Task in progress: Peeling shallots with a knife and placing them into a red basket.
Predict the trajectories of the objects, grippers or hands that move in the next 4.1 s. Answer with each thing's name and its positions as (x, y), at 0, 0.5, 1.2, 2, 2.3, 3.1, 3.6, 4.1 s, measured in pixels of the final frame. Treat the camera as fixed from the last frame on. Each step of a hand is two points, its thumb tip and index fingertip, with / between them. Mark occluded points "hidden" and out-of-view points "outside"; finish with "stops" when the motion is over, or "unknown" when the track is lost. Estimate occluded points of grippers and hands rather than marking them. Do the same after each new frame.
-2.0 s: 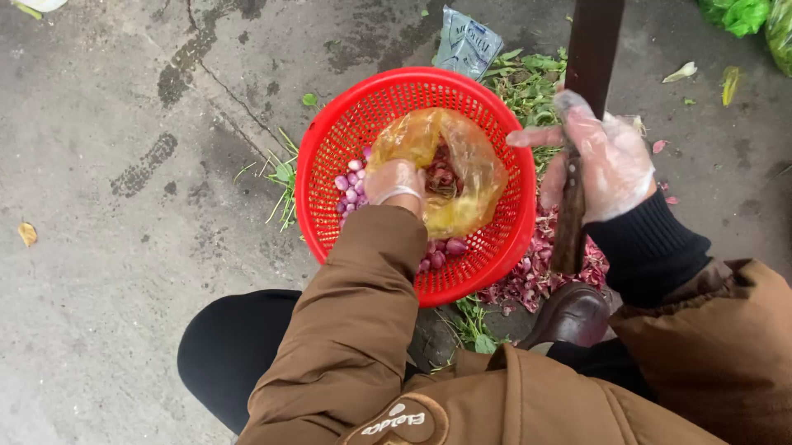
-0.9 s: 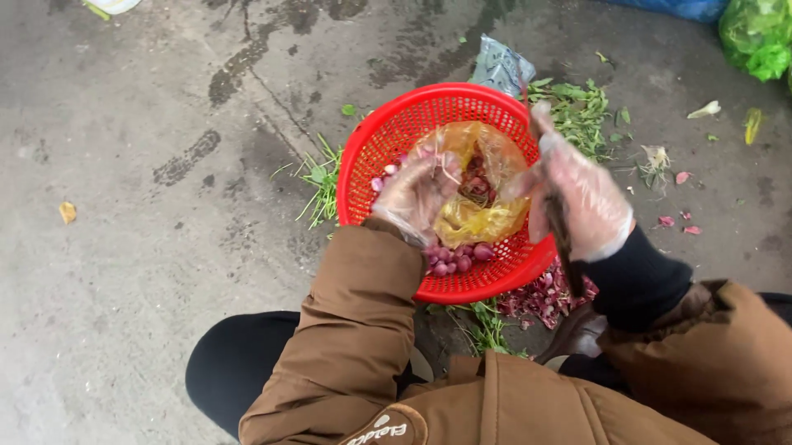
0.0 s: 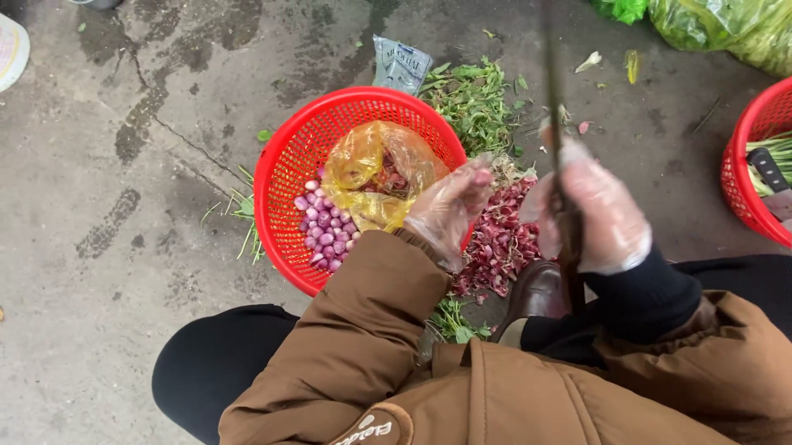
large knife with wooden handle: (559, 155) (455, 183) (459, 181) (473, 178) (477, 195) (501, 212) (473, 276) (480, 282)
small purple shallot: (481, 178) hidden hidden (461, 180) (454, 177) (464, 172) hidden hidden
left hand: (472, 171)/(481, 159) (456, 171)/(468, 162) (461, 176)/(464, 159) (464, 174)/(469, 170) (453, 174)/(459, 162) (458, 168)/(462, 160) (461, 269)/(469, 266) (472, 275)/(478, 262)
right hand: (573, 161)/(544, 133) (476, 227)/(466, 166) (471, 213)/(475, 164) (475, 210)/(487, 155) (481, 207)/(473, 177) (490, 196)/(490, 163) (478, 303)/(471, 253) (494, 304)/(487, 276)

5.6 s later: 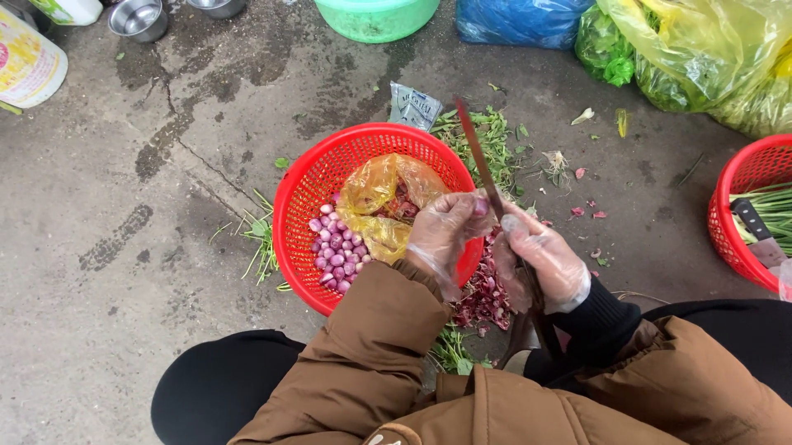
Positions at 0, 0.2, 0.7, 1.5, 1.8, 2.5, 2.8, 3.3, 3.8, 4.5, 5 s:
large knife with wooden handle: (505, 225) (512, 219) (491, 230) (501, 229) (505, 221) (514, 215) (527, 216) (554, 191) (555, 219) (539, 226) (538, 227)
small purple shallot: (480, 208) (479, 211) (478, 209) (476, 205) (479, 207) (471, 205) (502, 184) hidden hidden hidden hidden
left hand: (474, 201)/(476, 204) (470, 201)/(472, 204) (472, 193)/(472, 210) (470, 199)/(468, 211) (470, 196)/(479, 207) (463, 197)/(471, 197) (466, 201)/(473, 195) (411, 190)/(425, 192) (405, 269)/(398, 278) (363, 286)/(346, 282) (371, 294)/(352, 284)
right hand: (513, 223)/(499, 199) (520, 216)/(500, 194) (489, 236)/(495, 205) (512, 228)/(495, 201) (517, 223)/(500, 192) (521, 213)/(504, 184) (534, 204)/(520, 181) (564, 187)/(525, 165) (568, 195)/(531, 181) (548, 205)/(519, 185) (545, 202)/(513, 186)

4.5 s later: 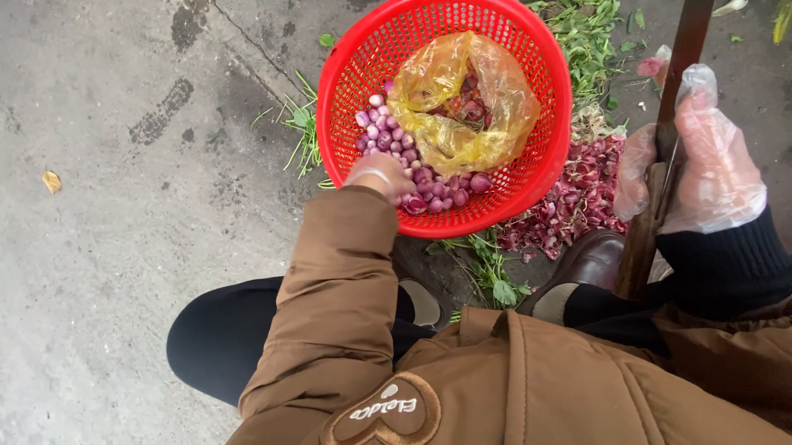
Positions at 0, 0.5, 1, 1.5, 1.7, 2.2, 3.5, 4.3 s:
large knife with wooden handle: (667, 130) (665, 131) (637, 136) (534, 175) (562, 168) (547, 172) (665, 136) (667, 135)
small purple shallot: hidden hidden (453, 157) (517, 158) (532, 151) (527, 141) hidden hidden
left hand: (408, 191)/(389, 185) (415, 200)/(396, 187) (438, 156)/(456, 148) (522, 137)/(516, 154) (526, 137)/(532, 137) (530, 113)/(537, 139) (410, 172)/(402, 172) (431, 100)/(437, 85)
right hand: (698, 96)/(650, 68) (697, 90)/(639, 71) (653, 113)/(598, 82) (535, 193)/(528, 144) (566, 170)/(547, 136) (548, 188)/(547, 131) (670, 122)/(637, 111) (666, 129)/(636, 109)

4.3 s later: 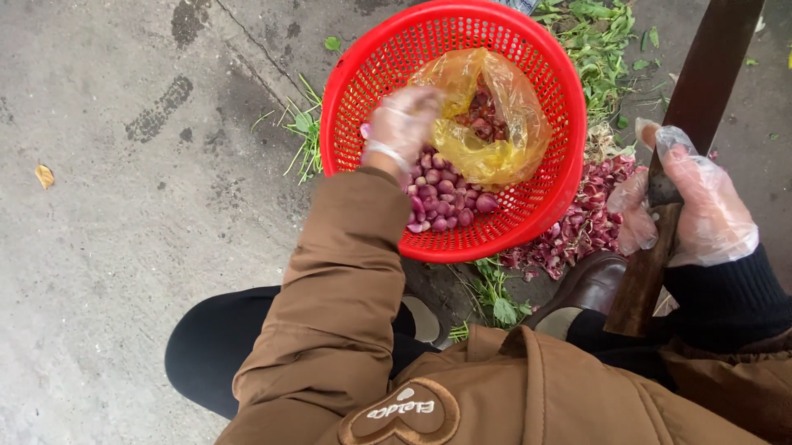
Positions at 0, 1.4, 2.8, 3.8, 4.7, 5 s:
large knife with wooden handle: (676, 155) (745, 143) (623, 181) (666, 175) (670, 180) (640, 177)
small purple shallot: hidden hidden (599, 148) (622, 151) (597, 158) (599, 147)
left hand: (437, 108)/(443, 94) (494, 104)/(483, 86) (617, 150)/(614, 144) (617, 143)/(624, 127) (600, 144)/(607, 132) (605, 133)/(598, 125)
right hand: (675, 150)/(645, 127) (747, 136)/(707, 115) (627, 198)/(649, 142) (699, 180)/(662, 140) (691, 175)/(662, 150) (638, 187)/(666, 143)

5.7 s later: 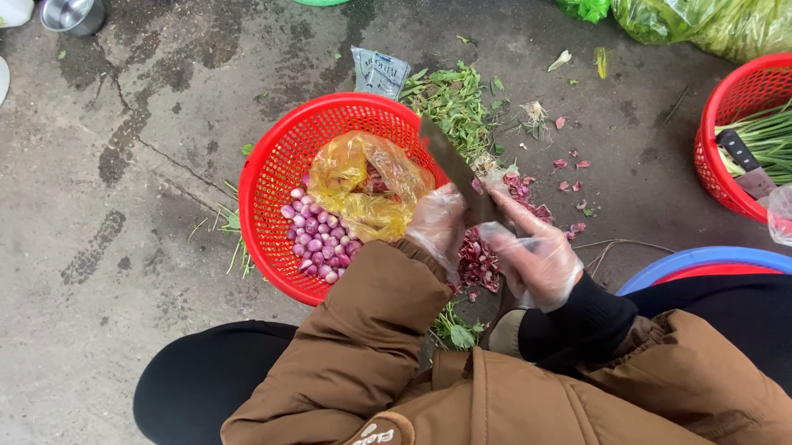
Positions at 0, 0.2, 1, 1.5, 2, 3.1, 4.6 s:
large knife with wooden handle: (489, 220) (501, 217) (527, 203) (496, 222) (508, 235) (511, 214) (512, 212)
left hand: (477, 190)/(475, 183) (477, 184)/(478, 173) (476, 189)/(475, 179) (477, 181)/(476, 186) (476, 180)/(476, 183) (485, 190)/(485, 185) (489, 208)/(480, 183)
right hand: (489, 232)/(497, 190) (509, 220)/(494, 190) (537, 203)/(520, 178) (495, 231)/(491, 187) (503, 217)/(492, 191) (526, 215)/(507, 185) (527, 215)/(501, 186)

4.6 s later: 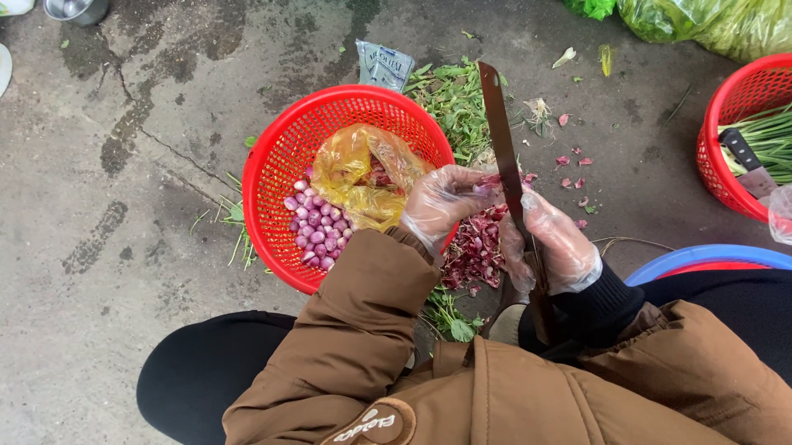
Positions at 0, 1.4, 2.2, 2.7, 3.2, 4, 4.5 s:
large knife with wooden handle: (515, 204) (507, 203) (527, 208) (521, 211) (500, 203) (520, 187) (509, 197)
small purple shallot: hidden hidden hidden hidden (386, 165) (493, 186) (493, 217)
left hand: (491, 201)/(482, 177) (494, 187)/(484, 179) (371, 220)/(352, 213) (388, 188)/(382, 178) (383, 163)/(385, 154) (501, 205)/(493, 197) (491, 219)/(496, 202)
right hand: (531, 207)/(504, 178) (520, 211)/(493, 174) (530, 188)/(526, 178) (507, 198)/(510, 223) (501, 197)/(492, 216) (504, 210)/(502, 174) (487, 220)/(480, 189)

